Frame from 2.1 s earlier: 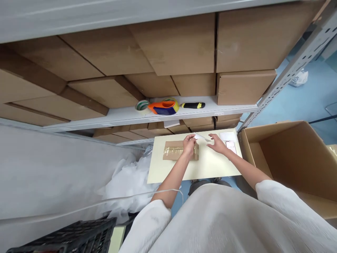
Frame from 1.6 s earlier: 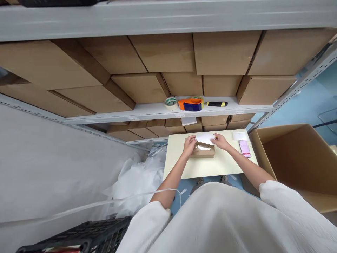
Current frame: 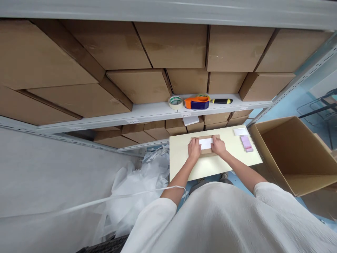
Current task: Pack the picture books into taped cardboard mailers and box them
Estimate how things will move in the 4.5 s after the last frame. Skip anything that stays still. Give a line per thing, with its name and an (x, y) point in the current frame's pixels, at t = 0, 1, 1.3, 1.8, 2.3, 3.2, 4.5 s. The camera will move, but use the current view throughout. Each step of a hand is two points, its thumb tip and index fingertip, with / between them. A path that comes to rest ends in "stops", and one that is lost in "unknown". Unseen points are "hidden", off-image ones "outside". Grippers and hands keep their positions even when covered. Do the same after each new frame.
white shipping label: (206, 143) (206, 144) (208, 145) (224, 143) (280, 141) (292, 147) (262, 147)
small taped cardboard mailer: (206, 145) (206, 146) (207, 147) (223, 145) (279, 142) (290, 148) (261, 148)
left hand: (199, 145)/(201, 140) (204, 153)/(198, 138) (203, 158)/(205, 139) (217, 155)/(223, 137) (270, 149)/(281, 135) (280, 146)/(287, 143) (255, 149)/(257, 148)
right hand: (213, 144)/(212, 137) (211, 149)/(214, 137) (212, 156)/(210, 137) (229, 157)/(228, 135) (283, 156)/(292, 137) (289, 158)/(300, 151) (259, 151)/(266, 150)

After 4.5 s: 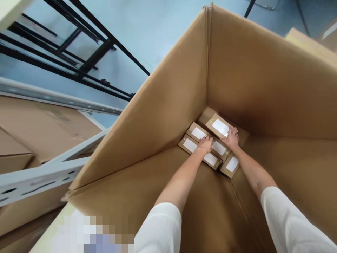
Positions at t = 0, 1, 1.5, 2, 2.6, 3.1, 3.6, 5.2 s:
white shipping label: (221, 127) (207, 122) (207, 122) (207, 122) (207, 122) hidden hidden hidden
small taped cardboard mailer: (221, 128) (208, 123) (208, 123) (208, 123) (208, 123) hidden hidden hidden
left hand: (210, 147)/(213, 138) (204, 145)/(207, 139) (210, 146)/(212, 141) (204, 175)/(208, 160) outside unknown

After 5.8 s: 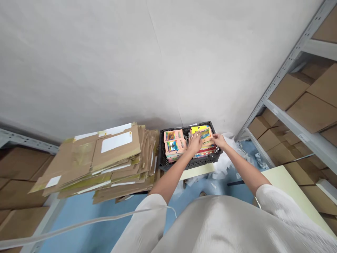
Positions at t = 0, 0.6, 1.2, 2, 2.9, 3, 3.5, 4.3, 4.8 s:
small peach picture book: (206, 136) (260, 166) (302, 192) (299, 190) (286, 183) (286, 183) (290, 179) (275, 180) (278, 171)
left hand: (200, 140)/(203, 134) (251, 158)/(253, 159) unknown
right hand: (211, 139)/(210, 138) (261, 163)/(258, 160) (298, 200)/(296, 200) (297, 202)/(297, 200) (285, 192)/(285, 193) (286, 192)/(286, 193) (282, 184)/(282, 181) (268, 196)/(268, 188) (271, 184)/(273, 178)

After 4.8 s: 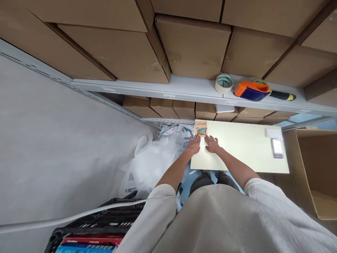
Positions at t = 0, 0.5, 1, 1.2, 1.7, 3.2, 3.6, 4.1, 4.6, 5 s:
black and yellow utility knife: (282, 96) (282, 96) (282, 96) (279, 96) (283, 98) hidden (271, 157) stops
orange and blue tape dispenser: (253, 91) (253, 91) (253, 91) (253, 91) (253, 91) (253, 91) (253, 91) (250, 91) (267, 121) (260, 147)
left hand: (199, 147)/(201, 137) (203, 143)/(205, 134) (224, 144)/(226, 136) (231, 145)/(233, 139) (240, 149)/(241, 144) (240, 152)/(242, 148) (233, 148)/(236, 143) (217, 150)/(220, 145) (224, 153)/(228, 150) (232, 157)/(235, 153)
right hand: (207, 147)/(204, 138) (215, 142)/(211, 137) (272, 115)/(269, 110) (280, 102)/(279, 96) (287, 105)/(286, 98) (268, 147)/(266, 145) (265, 110)/(265, 99) (258, 96)/(256, 92) (266, 131)/(266, 126) (259, 152)/(260, 152)

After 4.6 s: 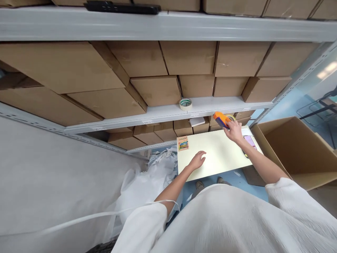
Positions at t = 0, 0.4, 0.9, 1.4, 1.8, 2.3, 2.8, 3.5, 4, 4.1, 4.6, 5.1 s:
orange and blue tape dispenser: (223, 121) (235, 144) stops
translucent white foam sheet: hidden hidden hidden hidden hidden hidden (134, 202) (141, 198) (134, 189) (138, 183) (173, 157) (198, 157)
left hand: (204, 158)/(207, 154) (212, 159)/(214, 155) (216, 161)/(218, 158) (217, 160)/(218, 156) (205, 172)/(205, 166) (177, 183)/(175, 177) (155, 188)/(152, 185) (159, 187)/(153, 188) (160, 174)/(153, 168) (164, 171)/(158, 164) (182, 163)/(183, 156) (200, 165)/(197, 156)
right hand: (224, 128)/(224, 125) (234, 149)/(236, 148) (235, 152)/(235, 150) (234, 147)/(235, 148) (219, 149)/(218, 150) (184, 165)/(183, 166) (161, 178)/(159, 180) (161, 179)/(159, 181) (147, 171)/(150, 172) (151, 166)/(152, 166) (191, 152)/(190, 149) (215, 155)/(212, 153)

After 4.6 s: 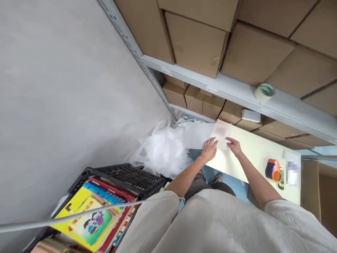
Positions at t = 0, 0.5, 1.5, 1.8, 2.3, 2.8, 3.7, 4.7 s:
small peach picture book: (221, 131) (221, 131) (221, 131) (221, 131) (224, 129) (237, 143) (235, 154) (236, 152)
translucent white foam sheet: (208, 136) (228, 150) (224, 152) stops
left hand: (215, 148)/(218, 141) (227, 159)/(228, 149) (221, 147)/(224, 141) (218, 139)/(219, 132) (221, 138)/(222, 133) (227, 148)/(230, 141) (230, 167)/(234, 158) (231, 161)/(238, 155)
right hand: (227, 142)/(225, 138) (246, 160)/(242, 156) (235, 151)/(233, 146) (226, 138)/(226, 133) (226, 135)/(226, 134) (240, 149)/(239, 148) (245, 163)/(247, 162) (236, 161)/(233, 157)

